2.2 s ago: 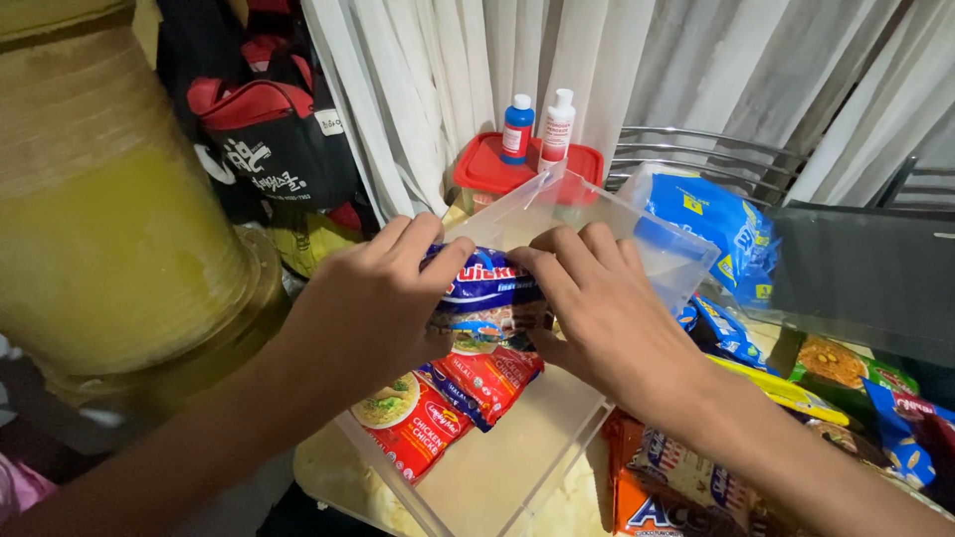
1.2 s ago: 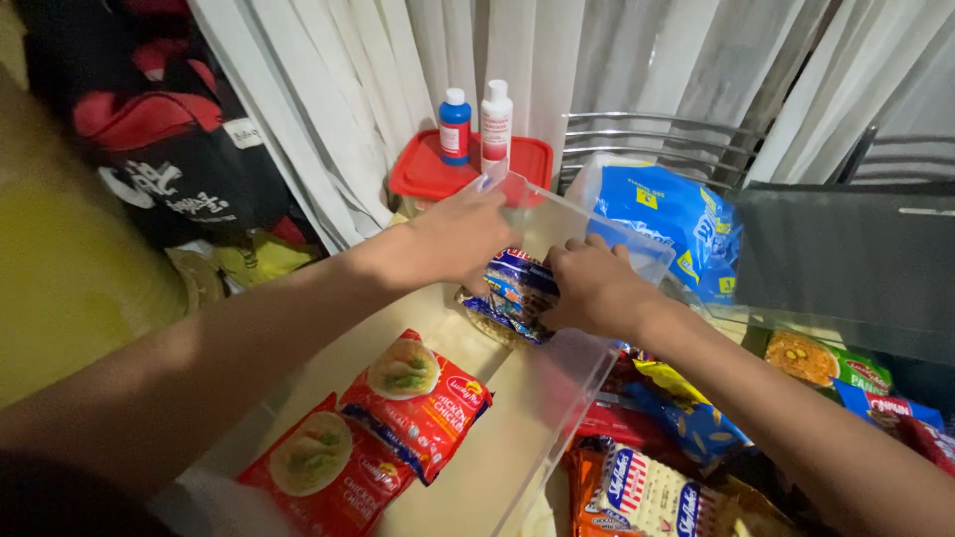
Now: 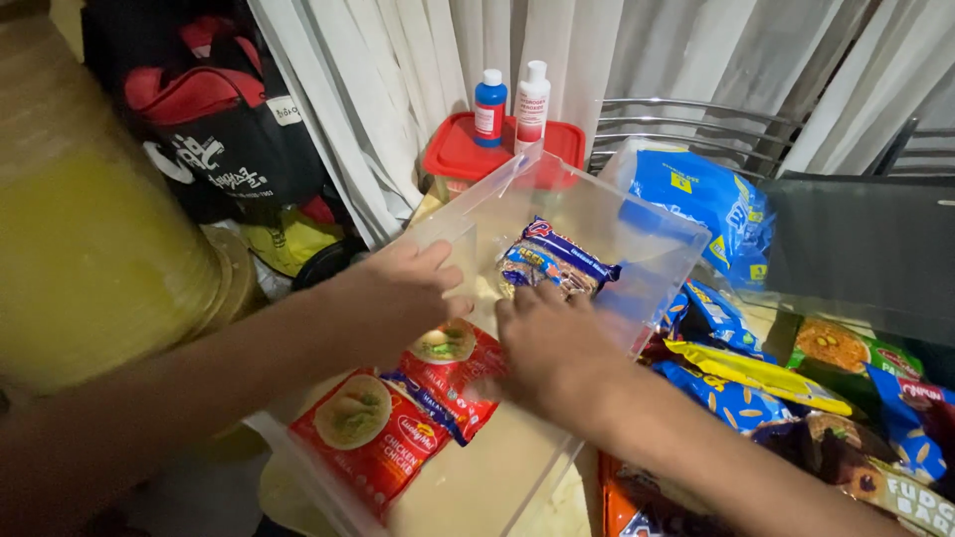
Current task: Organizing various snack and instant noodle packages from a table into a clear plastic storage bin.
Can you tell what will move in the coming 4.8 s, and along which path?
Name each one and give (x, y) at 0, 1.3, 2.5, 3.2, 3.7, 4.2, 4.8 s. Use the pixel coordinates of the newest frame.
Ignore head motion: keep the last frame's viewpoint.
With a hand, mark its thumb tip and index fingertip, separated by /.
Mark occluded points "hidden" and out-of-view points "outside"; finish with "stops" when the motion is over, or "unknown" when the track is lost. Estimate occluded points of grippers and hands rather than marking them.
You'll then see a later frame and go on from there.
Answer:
blue Quickchow beef noodle pack: (555, 264) (555, 264) (555, 264) (546, 268) (548, 271) (544, 273) (521, 296)
red Lucky Me chicken noodle pack: (455, 370) (373, 435) (371, 427) stops
left hand: (401, 341)/(443, 313) (375, 385)/(389, 369) (358, 395)/(412, 351) (495, 287)/(548, 224) (514, 284)/(556, 237) (512, 267)/(545, 234) (475, 297)/(514, 254)
right hand: (475, 400)/(503, 300) (397, 484)/(426, 391) (381, 477)/(413, 382) (560, 324)/(577, 253) (557, 320)/(584, 258) (563, 305)/(580, 267) (547, 333)/(575, 306)

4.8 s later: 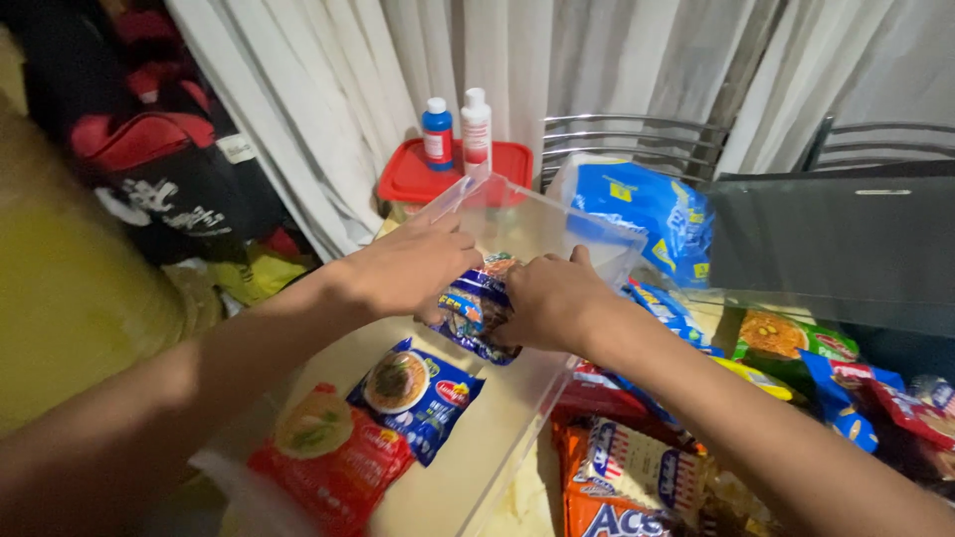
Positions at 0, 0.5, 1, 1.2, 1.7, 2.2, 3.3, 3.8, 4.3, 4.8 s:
blue Quickchow beef noodle pack: (477, 313) (413, 396) (401, 417) (402, 413) (409, 405) (443, 379) stops
bright green Pancit Canton pack: (792, 342) (792, 342) (792, 342) (792, 342) (792, 342) (792, 342) (807, 330) (803, 334) (777, 337) (740, 330)
left hand: (431, 318)/(465, 274) (373, 363)/(403, 345) (374, 384)/(387, 376) (381, 376)/(385, 374) (392, 373)/(425, 347) (527, 323)/(567, 248) (761, 342)/(755, 318) (761, 342)/(756, 330) (743, 315)/(759, 317) (707, 294)/(722, 302)
right hand: (502, 346)/(527, 319) (437, 424)/(466, 382) (417, 462)/(451, 407) (414, 464)/(452, 407) (418, 429)/(447, 372) (587, 348)/(587, 266) (848, 354)/(852, 332) (836, 368)/(815, 323) (815, 350)/(813, 338) (780, 358)/(777, 327)

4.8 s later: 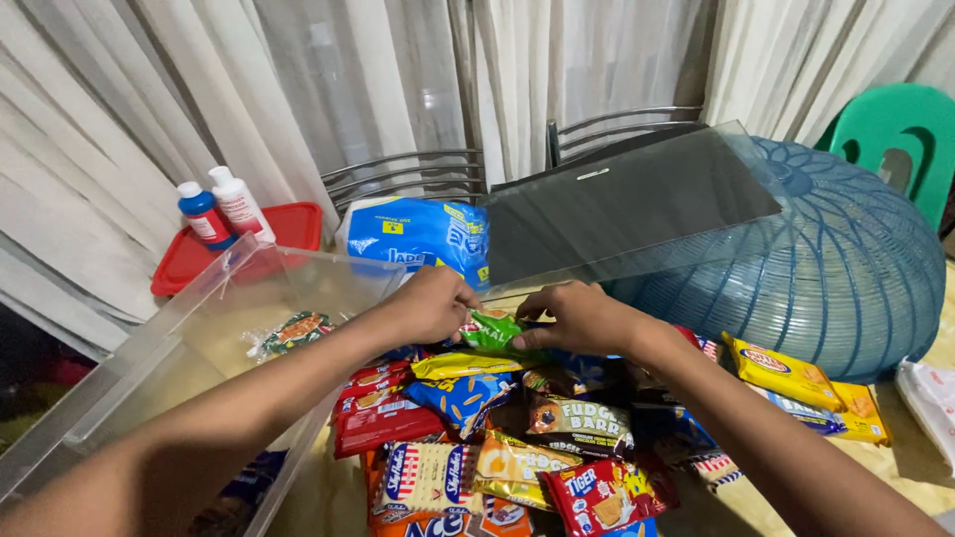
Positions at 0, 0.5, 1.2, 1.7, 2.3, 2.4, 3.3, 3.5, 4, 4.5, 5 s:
bright green Pancit Canton pack: (492, 331) (471, 361) (480, 352) (465, 353) (442, 365) (440, 375) (451, 386) (447, 386) (279, 446) outside outside
left hand: (457, 309)/(478, 311) (431, 384)/(442, 354) (452, 395)/(443, 338) (432, 385)/(445, 317) (378, 428)/(393, 326) (388, 467)/(389, 335) (415, 488)/(352, 385) (406, 482)/(339, 388) outside/(116, 502) outside outside
right hand: (518, 347)/(523, 318) (501, 392)/(489, 333) (514, 383)/(488, 322) (500, 395)/(475, 321) (480, 421)/(461, 321) (482, 431)/(466, 327) (488, 458)/(500, 354) (482, 456)/(492, 352) outside/(295, 415) outside/(91, 535) outside

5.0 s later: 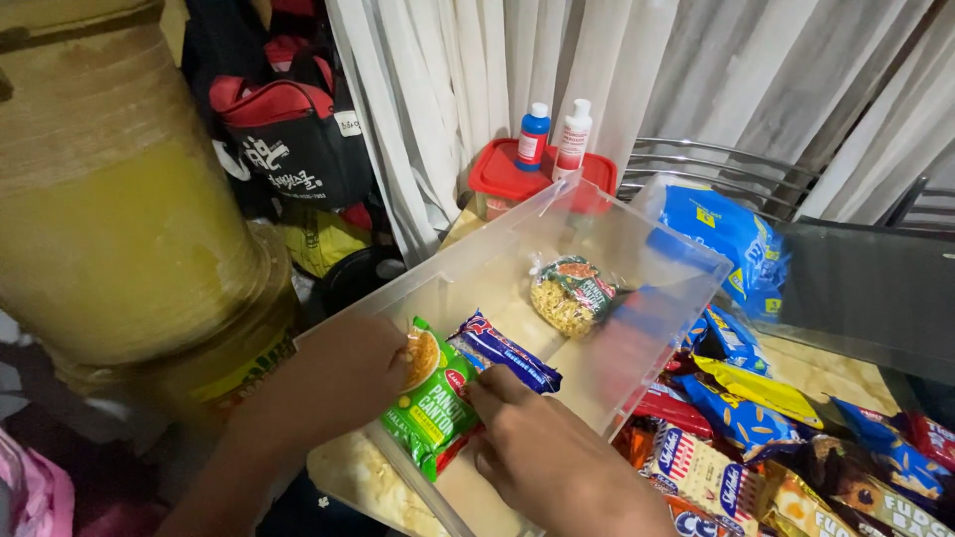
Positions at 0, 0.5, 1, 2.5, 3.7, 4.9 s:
dark green and clear Pancit Canton bag: (573, 294) (573, 294) (573, 294) (576, 303) (543, 330) (512, 372)
left hand: (404, 360)/(391, 364) (402, 388)/(386, 381) (518, 322)/(532, 256) (558, 298)/(587, 268) (524, 326)/(575, 269) (493, 353)/(489, 335)
right hand: (480, 454)/(465, 387) (481, 453)/(475, 392) (577, 366)/(599, 279) (591, 330)/(601, 294) (584, 331)/(594, 308) (534, 402)/(512, 322)

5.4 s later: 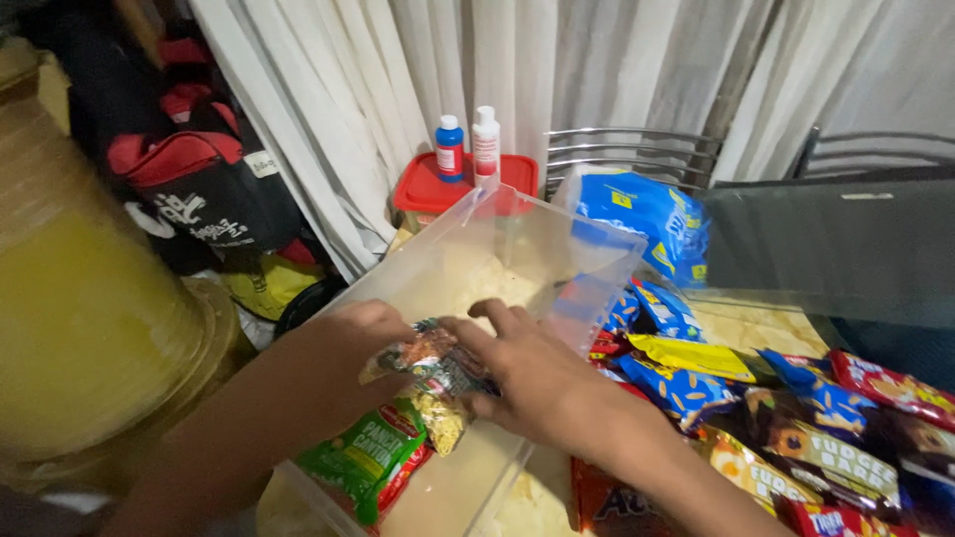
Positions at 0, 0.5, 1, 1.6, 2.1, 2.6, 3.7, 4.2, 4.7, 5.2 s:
brown Fudgee Barr snack pack: (828, 459) (828, 459) (828, 459) (828, 459) (828, 459) (828, 459) (793, 400) (736, 342) (628, 243) (557, 235)
left hand: (408, 385)/(410, 342) (547, 512)/(555, 450) (723, 525)/(743, 496) (657, 482)/(664, 452) (697, 493)/(707, 458) (829, 450)/(797, 383) (745, 405)/(732, 372) (694, 421)/(665, 349) (566, 241)/(566, 181) (522, 227)/(540, 200)
right hand: (472, 409)/(438, 320) (678, 450)/(681, 364) (851, 528)/(863, 472) (847, 527)/(868, 484) (867, 523)/(901, 472) (907, 524)/(954, 470) (863, 474)/(912, 420) (824, 421)/(885, 359) (691, 307)/(730, 250) (598, 284)/(603, 219)

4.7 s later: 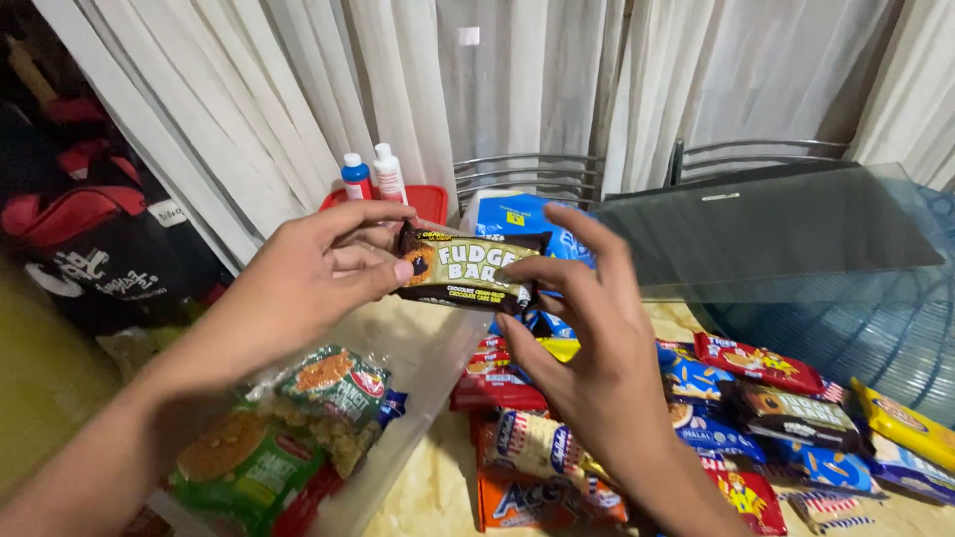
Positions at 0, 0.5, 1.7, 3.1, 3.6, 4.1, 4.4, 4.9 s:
brown Fudgee Barr snack pack: (469, 270) (435, 265) (428, 308) (437, 305) stops
left hand: (409, 274)/(415, 220) (402, 264)/(421, 237) (405, 290)/(412, 288) (411, 330)/(406, 254) (615, 452)/(609, 387) (700, 468)/(704, 421) (733, 451)/(730, 403) (819, 441)/(793, 386)
right hand: (506, 321)/(516, 269) (468, 309)/(463, 251) (450, 335)/(453, 311) (540, 319)/(540, 240) (709, 425)/(725, 348) (836, 491)/(847, 439) (863, 477)/(876, 425) (856, 463)/(842, 393)

